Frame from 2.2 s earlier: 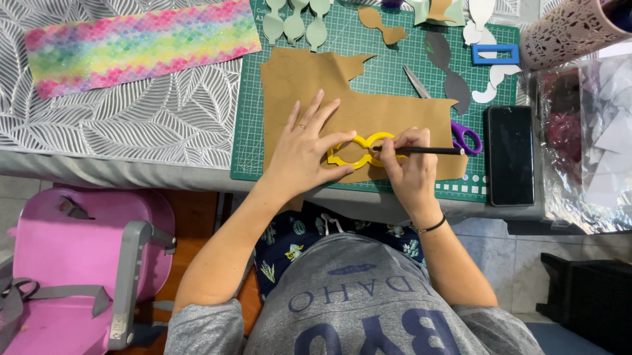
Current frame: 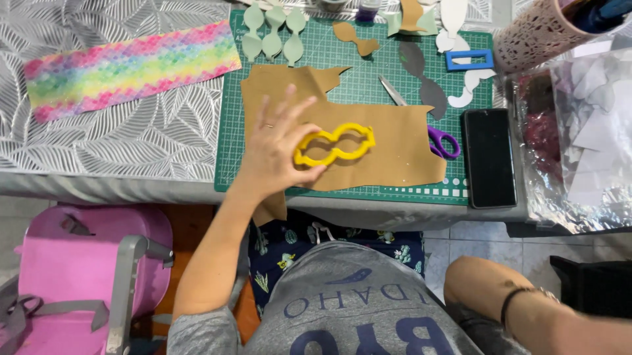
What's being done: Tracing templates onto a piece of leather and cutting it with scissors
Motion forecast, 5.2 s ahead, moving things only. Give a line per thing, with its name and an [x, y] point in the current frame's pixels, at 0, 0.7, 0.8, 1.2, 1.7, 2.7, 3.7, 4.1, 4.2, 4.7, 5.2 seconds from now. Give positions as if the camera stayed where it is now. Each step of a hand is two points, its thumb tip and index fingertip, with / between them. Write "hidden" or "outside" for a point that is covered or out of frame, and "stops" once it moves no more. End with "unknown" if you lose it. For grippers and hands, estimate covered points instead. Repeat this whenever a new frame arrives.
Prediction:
yellow bow template: [335, 145] [280, 111] [280, 112] [280, 112] [280, 112] [294, 117] [168, 127] [163, 112] [166, 111] stops
large tan leather sheet: [331, 123] [331, 123] [331, 123] [331, 123] [331, 123] [328, 145] [230, 135] [222, 126] stops
black pencil: hidden [434, 28] [451, 19] [525, 144] [431, 191] [413, 204] [429, 201] [430, 176] [429, 175] [483, 163] [477, 67]
small tan leather scrap: [411, 15] [411, 2] outside [484, 98] [406, 144] [386, 157] [393, 153] [380, 138] [381, 140] [389, 149] [382, 151]
blue rectangular template: [469, 60] [469, 60] [469, 60] [469, 60] [469, 60] [469, 60] [469, 60] [469, 60] [469, 60] [469, 60] [455, 60]
left hand: [327, 167]/[320, 133] [271, 134]/[253, 93] [262, 124]/[230, 85] [240, 148]/[220, 112] [255, 124]/[237, 100] [282, 128]/[246, 72] [161, 130]/[128, 89] [150, 112]/[118, 73] [160, 104]/[130, 67] [366, 163]/[380, 135] [348, 162]/[367, 161]
right hand: outside/[627, 328] [419, 21]/[417, 14] [439, 1]/outside [523, 98]/[522, 99] [422, 159]/[423, 159] [402, 176]/[400, 180] [427, 167]/[429, 164] [415, 159]/[404, 160] [413, 160]/[403, 163] [465, 143]/[446, 137] [481, 61]/[466, 53]

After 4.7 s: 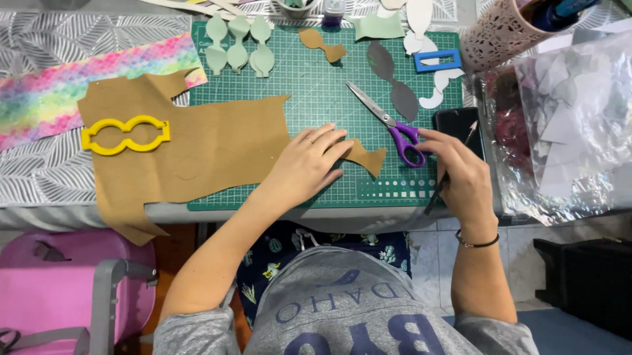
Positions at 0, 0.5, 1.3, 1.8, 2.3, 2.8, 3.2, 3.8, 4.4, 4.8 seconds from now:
black pencil: [451, 168] [443, 68] [407, 165] [412, 173] [406, 167] [407, 169] [407, 169] [406, 169] [427, 169] [418, 177]
small tan leather scrap: [361, 157] [353, 160] [347, 173] [359, 173] stops
blue rectangular template: [437, 60] [422, 63] [372, 161] [361, 172] [356, 170] stops
left hand: [340, 171]/[351, 143] [320, 173]/[338, 172] [325, 175]/[331, 177] [347, 184]/[349, 165] [348, 184]/[349, 157] [353, 180]/[348, 160] [351, 178]/[345, 161] [359, 177]/[354, 163] stops
right hand: [433, 148]/[415, 144] [447, 62]/[432, 55] [378, 167]/[371, 137] [377, 183]/[380, 155] [374, 178]/[378, 154] [373, 181]/[381, 154] [373, 180]/[382, 154] [375, 180]/[381, 161] [392, 164]/[410, 164] [384, 165]/[401, 170]

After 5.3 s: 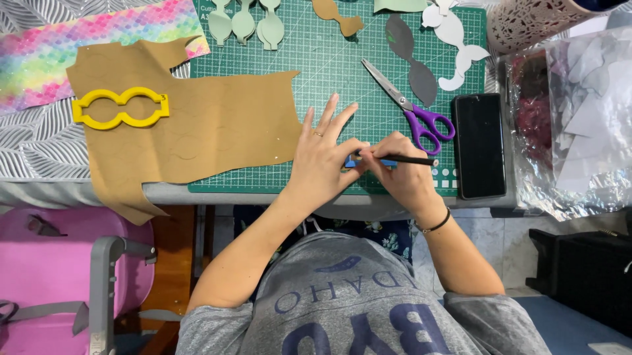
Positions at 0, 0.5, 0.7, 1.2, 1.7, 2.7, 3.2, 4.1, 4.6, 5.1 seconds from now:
black pencil: [397, 159] [418, 145] [424, 147] [412, 156] [417, 162] [393, 157] stops
small tan leather scrap: [370, 156] [370, 156] [370, 156] [370, 156] [370, 156] [357, 159] [348, 155] stops
blue rectangular template: [369, 160] [370, 154] [371, 154] [370, 155] [371, 153] [345, 157] stops
left hand: [369, 160]/[364, 146] [371, 162]/[364, 146] [371, 162]/[364, 147] [370, 162]/[364, 148] [372, 162]/[364, 143] [331, 184]/[325, 172] [342, 166]/[330, 145] stops
right hand: [363, 151]/[376, 153] [388, 149]/[401, 146] [401, 149]/[411, 149] [390, 153]/[396, 154] [394, 146]/[390, 135] [361, 165]/[369, 142] [360, 163]/[370, 140] [358, 164]/[367, 141] [358, 164]/[370, 142] [361, 163]/[373, 142]

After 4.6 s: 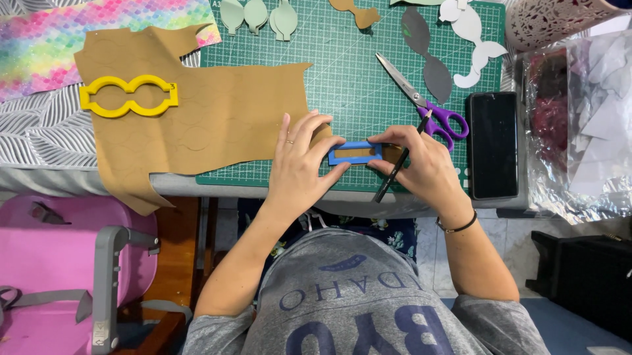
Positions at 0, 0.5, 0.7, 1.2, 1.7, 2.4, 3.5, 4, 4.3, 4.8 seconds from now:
black pencil: [404, 157] [404, 157] [404, 157] [404, 157] [404, 157] [402, 157] [403, 157] [404, 156] [447, 164] [432, 145]
right hand: [370, 161]/[383, 139] [373, 161]/[386, 140] [372, 160]/[385, 140] [372, 160]/[384, 141] [371, 160]/[384, 141] [372, 159]/[384, 141] [372, 161]/[387, 143] [371, 161]/[387, 144] [441, 160]/[412, 138] [394, 144]/[415, 142]

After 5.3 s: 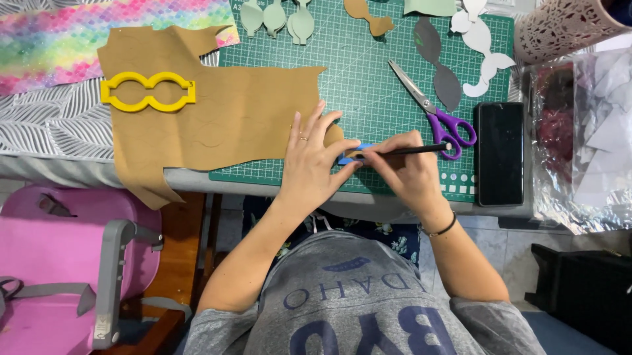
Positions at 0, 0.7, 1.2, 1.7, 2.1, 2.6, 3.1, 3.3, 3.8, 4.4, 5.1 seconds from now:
black pencil: [403, 151] [413, 157] [487, 168] [456, 177] [438, 174] [447, 174] stops
small tan leather scrap: [357, 154] [357, 154] [357, 154] [357, 154] [387, 158] [396, 162] stops
blue rectangular template: [359, 153] [363, 155] [363, 154] [375, 153] [387, 167] [395, 162] stops
left hand: [361, 162]/[356, 145] [361, 162]/[356, 146] [362, 160]/[356, 142] [372, 166]/[363, 140] [384, 177]/[379, 151] [386, 172]/[384, 144] [388, 167]/[384, 148] stops
right hand: [367, 154]/[387, 151] [377, 151]/[390, 152] [454, 144]/[468, 140] [409, 168]/[417, 142] [399, 175]/[403, 152] [406, 172]/[412, 151] [406, 173]/[419, 148] [407, 172]/[428, 147] [409, 172]/[432, 149] stops

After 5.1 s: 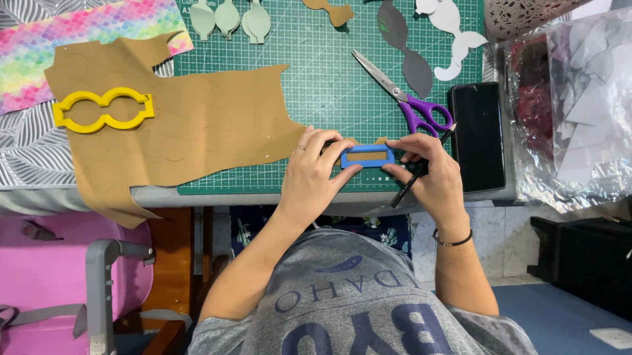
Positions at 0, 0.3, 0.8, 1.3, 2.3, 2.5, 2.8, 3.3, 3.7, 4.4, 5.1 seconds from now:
black pencil: [424, 166] [423, 166] [422, 166] [422, 166] [423, 165] [425, 165] [457, 175] [403, 160] [403, 160] [444, 154] [398, 164]
blue rectangular template: [367, 156] [367, 155] [367, 156] [367, 155] [368, 156] [369, 156] [368, 155] [369, 156] [369, 157] [367, 155] [352, 162]
left hand: [360, 163]/[350, 144] [360, 164]/[351, 145] [362, 165]/[355, 145] [362, 165]/[353, 146] [367, 163]/[362, 145] stops
right hand: [383, 165]/[404, 144] [383, 165]/[401, 144] [382, 166]/[398, 146] [380, 165]/[398, 145] [383, 167]/[393, 145] [382, 165]/[392, 145] [442, 153]/[430, 140] [377, 160]/[386, 138] [377, 163]/[384, 142] [403, 146]/[414, 147] [356, 158]/[374, 156]

